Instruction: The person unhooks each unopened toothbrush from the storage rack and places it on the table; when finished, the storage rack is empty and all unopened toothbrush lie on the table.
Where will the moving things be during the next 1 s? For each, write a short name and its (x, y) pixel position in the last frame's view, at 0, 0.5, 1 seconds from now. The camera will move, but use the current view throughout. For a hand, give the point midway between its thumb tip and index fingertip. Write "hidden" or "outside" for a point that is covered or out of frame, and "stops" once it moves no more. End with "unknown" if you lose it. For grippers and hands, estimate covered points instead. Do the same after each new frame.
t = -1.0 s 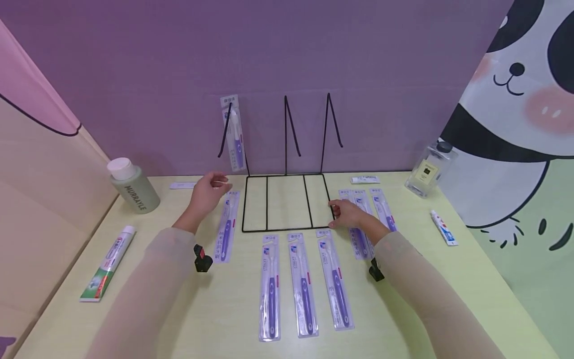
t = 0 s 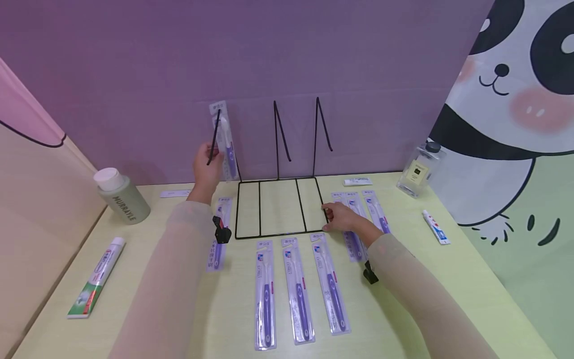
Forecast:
packaged purple toothbrush: (224, 141) (243, 156) (220, 195)
left hand: (215, 150) (229, 158) (207, 191)

